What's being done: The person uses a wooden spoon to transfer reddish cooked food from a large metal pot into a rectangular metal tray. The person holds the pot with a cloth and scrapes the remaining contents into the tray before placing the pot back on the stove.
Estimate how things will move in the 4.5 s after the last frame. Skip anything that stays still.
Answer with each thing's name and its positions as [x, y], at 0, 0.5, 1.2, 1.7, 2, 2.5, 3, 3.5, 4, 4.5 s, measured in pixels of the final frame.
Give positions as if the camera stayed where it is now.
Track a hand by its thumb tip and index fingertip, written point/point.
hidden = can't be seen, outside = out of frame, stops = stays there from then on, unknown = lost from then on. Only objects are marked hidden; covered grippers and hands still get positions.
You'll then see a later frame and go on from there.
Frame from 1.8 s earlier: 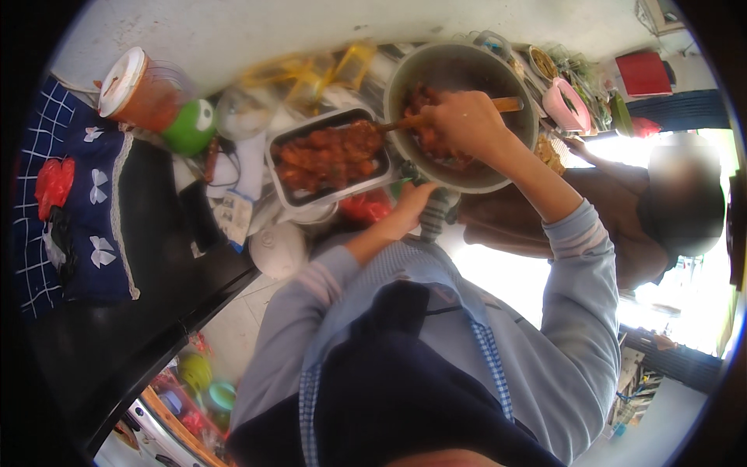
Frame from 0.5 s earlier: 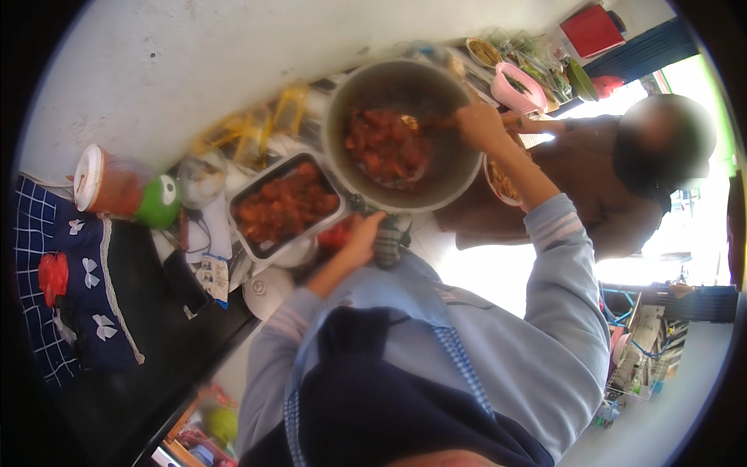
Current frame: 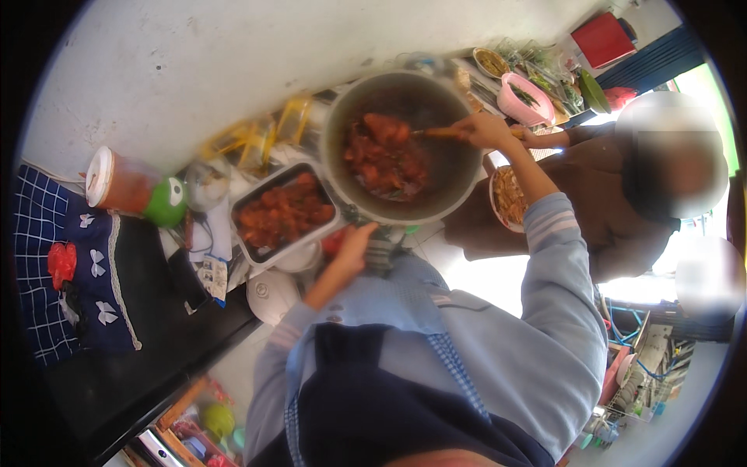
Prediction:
wooden-handled serving spoon: [446, 133] [441, 132] [337, 164] [343, 150] [323, 157] [330, 153] [340, 155] stops
left hand: [372, 224]/[373, 220] [380, 220]/[384, 217] [385, 217]/[389, 218] [383, 217]/[384, 221] [382, 216]/[380, 220] [381, 216]/[384, 220] [381, 220]/[388, 226] stops
right hand: [462, 134]/[454, 126] [469, 132]/[461, 123] [354, 162]/[343, 162] [361, 150]/[368, 145] [344, 169]/[330, 153] [349, 167]/[331, 149] [366, 171]/[351, 150] [363, 178]/[351, 155] [364, 183]/[352, 160] [361, 177]/[347, 156]

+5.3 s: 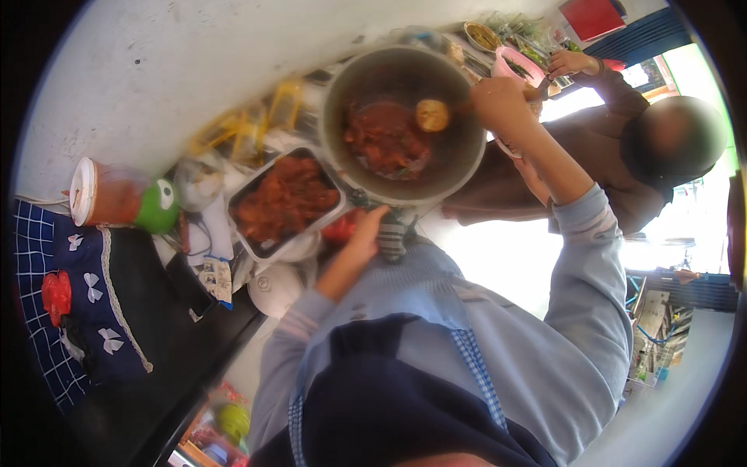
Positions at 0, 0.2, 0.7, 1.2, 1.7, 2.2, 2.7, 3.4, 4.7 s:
wooden-handled serving spoon: [473, 105] [467, 132] [472, 139] [450, 127] [338, 158] [347, 138] [362, 129] [448, 103] [441, 124]
right hand: [477, 106]/[480, 103] [472, 134]/[477, 131] [496, 143]/[488, 136] [483, 127]/[473, 116] [350, 158]/[351, 152] [355, 147]/[372, 142] [377, 140]/[381, 135] [471, 102]/[465, 96] [476, 124]/[466, 115]

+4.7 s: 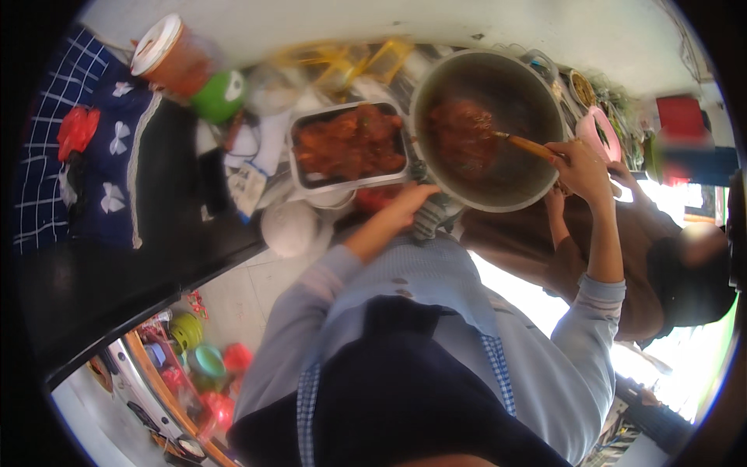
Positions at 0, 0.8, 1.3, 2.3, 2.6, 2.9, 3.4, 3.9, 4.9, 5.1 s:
wooden-handled serving spoon: [525, 145] [388, 147] [384, 146] [546, 140] [524, 137] [516, 139] [527, 133] [513, 130] [426, 115] [428, 113]
left hand: [442, 183]/[446, 182] [440, 185]/[443, 181] [438, 185]/[440, 181] [430, 185]/[433, 183] [426, 184]/[427, 182] [425, 184]/[429, 185] [426, 185]/[430, 186] [434, 185]/[439, 186] [442, 189]/[444, 189] [441, 189]/[440, 188]
right hand: [555, 160]/[550, 149] [415, 144]/[406, 139] [406, 144]/[410, 142] [563, 144]/[563, 142] [531, 146]/[528, 141] [524, 143]/[520, 138] [547, 142]/[544, 134] [540, 143]/[535, 132] [456, 119]/[446, 114] [455, 117]/[444, 110]

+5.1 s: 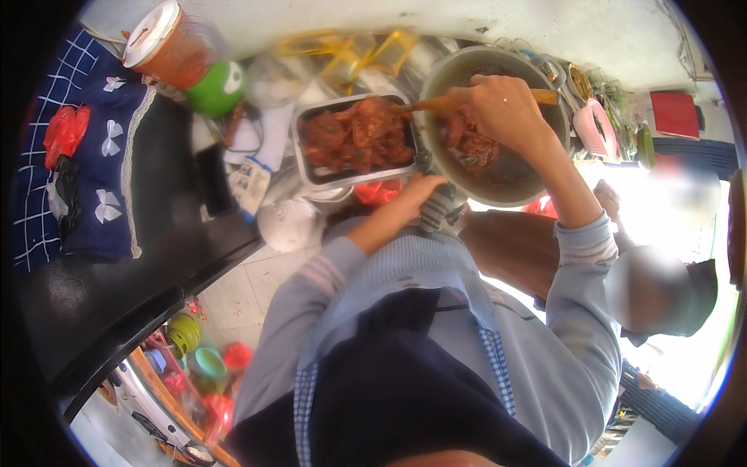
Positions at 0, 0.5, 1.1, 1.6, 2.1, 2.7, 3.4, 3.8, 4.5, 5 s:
wooden-handled serving spoon: [444, 103] [443, 104] [452, 100] [466, 116] [503, 112] [523, 136] [532, 129] [501, 121] [433, 80] [367, 51]
striped grey-green cloth: [441, 204] [439, 201] [440, 201] [438, 202] [435, 203] [432, 204] [435, 201] [439, 201] [437, 197] [389, 195]
left hand: [450, 177]/[447, 176] [451, 172]/[445, 170] [453, 171]/[447, 170] [443, 174]/[445, 176] [440, 173]/[442, 177] [434, 174]/[437, 177] [437, 172]/[441, 177] [445, 168]/[447, 173] [441, 165]/[441, 168] [368, 181]/[364, 174]
right hand: [470, 108]/[460, 100] [466, 119]/[463, 110] [490, 117]/[462, 95] [484, 134]/[472, 115] [537, 126]/[530, 111] [535, 144]/[534, 139] [555, 138]/[551, 126] [536, 132]/[527, 119] [458, 76]/[442, 67] [390, 26]/[372, 29]

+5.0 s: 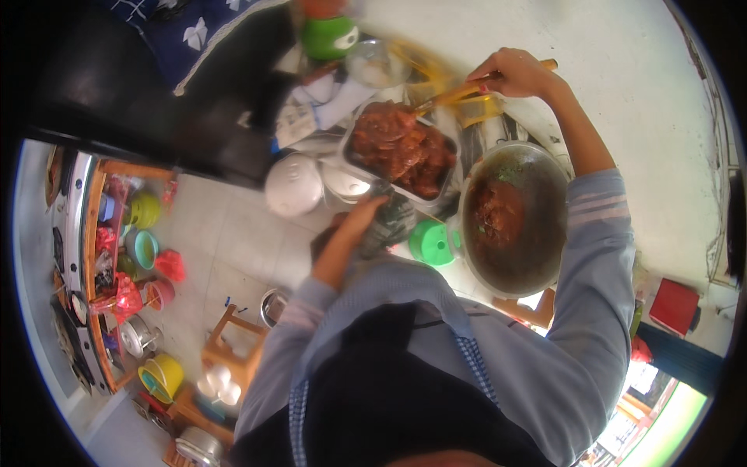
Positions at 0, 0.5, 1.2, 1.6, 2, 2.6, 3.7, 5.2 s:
wooden-handled serving spoon: [458, 92] [413, 61] [352, 64] [374, 67] [403, 81] [424, 96] [531, 175] [521, 212]
striped grey-green cloth: [391, 222] [368, 209] [316, 191] [314, 186] [313, 187] [315, 189] [387, 225] [423, 252]
left hand: [383, 198]/[384, 191] [352, 185]/[363, 187] [299, 172]/[313, 170] [296, 163]/[311, 163] [292, 163]/[304, 164] [294, 165]/[307, 165] [384, 206]/[389, 212] [439, 231]/[439, 224]
right hand: [487, 86]/[473, 79] [434, 50]/[420, 49] [357, 49]/[351, 56] [392, 56]/[378, 58] [429, 78]/[406, 74] [446, 103]/[424, 93] [558, 202]/[555, 190] [550, 235]/[550, 221]

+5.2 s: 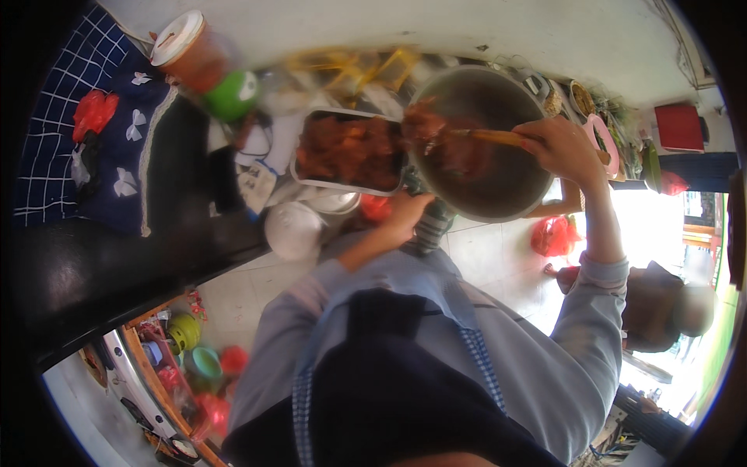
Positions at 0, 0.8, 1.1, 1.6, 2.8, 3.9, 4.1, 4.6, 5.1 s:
wooden-handled serving spoon: [490, 137] [385, 118] [395, 100] [419, 109] [508, 164] [459, 128] [450, 125] [443, 116] [468, 112]
right hand: [528, 141]/[520, 129] [394, 127]/[396, 126] [407, 115]/[411, 110] [454, 120]/[439, 100] [523, 170]/[515, 163] [489, 129]/[481, 122] [477, 125]/[465, 117] [452, 130]/[457, 123] [496, 124]/[481, 105]

